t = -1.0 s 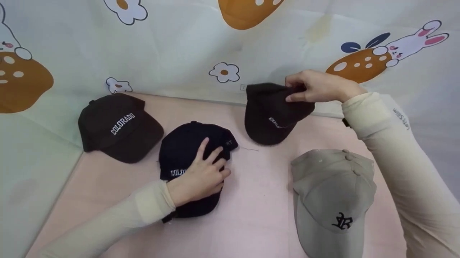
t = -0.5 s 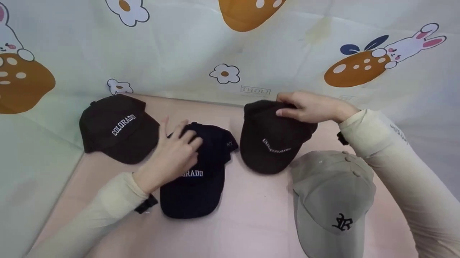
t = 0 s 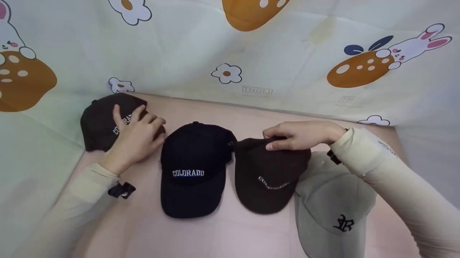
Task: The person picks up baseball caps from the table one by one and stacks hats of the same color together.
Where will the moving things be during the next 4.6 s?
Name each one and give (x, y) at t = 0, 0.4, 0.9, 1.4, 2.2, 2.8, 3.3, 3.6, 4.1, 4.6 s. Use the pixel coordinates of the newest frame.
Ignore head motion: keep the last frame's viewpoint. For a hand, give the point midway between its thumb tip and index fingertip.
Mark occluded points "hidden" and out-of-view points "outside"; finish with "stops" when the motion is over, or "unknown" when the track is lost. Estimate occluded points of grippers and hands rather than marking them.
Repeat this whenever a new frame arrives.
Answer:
brown Colorado baseball cap: (121, 127) (121, 127) (121, 127) (121, 127) (121, 127) (130, 128) (131, 123) (132, 121) (133, 105) (148, 88)
left hand: (161, 132) (151, 132) (139, 131) (129, 123) (106, 103) (102, 101) (113, 96) (121, 92) (127, 81) (140, 67)
right hand: (269, 151) (261, 142) (259, 134) (264, 142) (262, 189) (266, 204) (264, 207) stops

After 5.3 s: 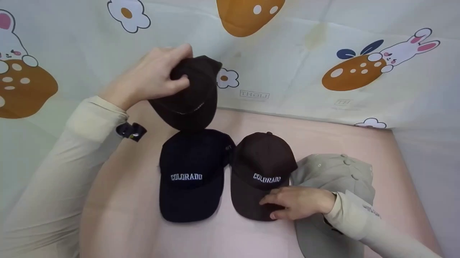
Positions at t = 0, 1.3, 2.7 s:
brown Colorado baseball cap: (187, 95) (247, 148) (262, 181)
left hand: (184, 72) (250, 129) (274, 164)
right hand: (264, 213) (264, 221) (264, 244)

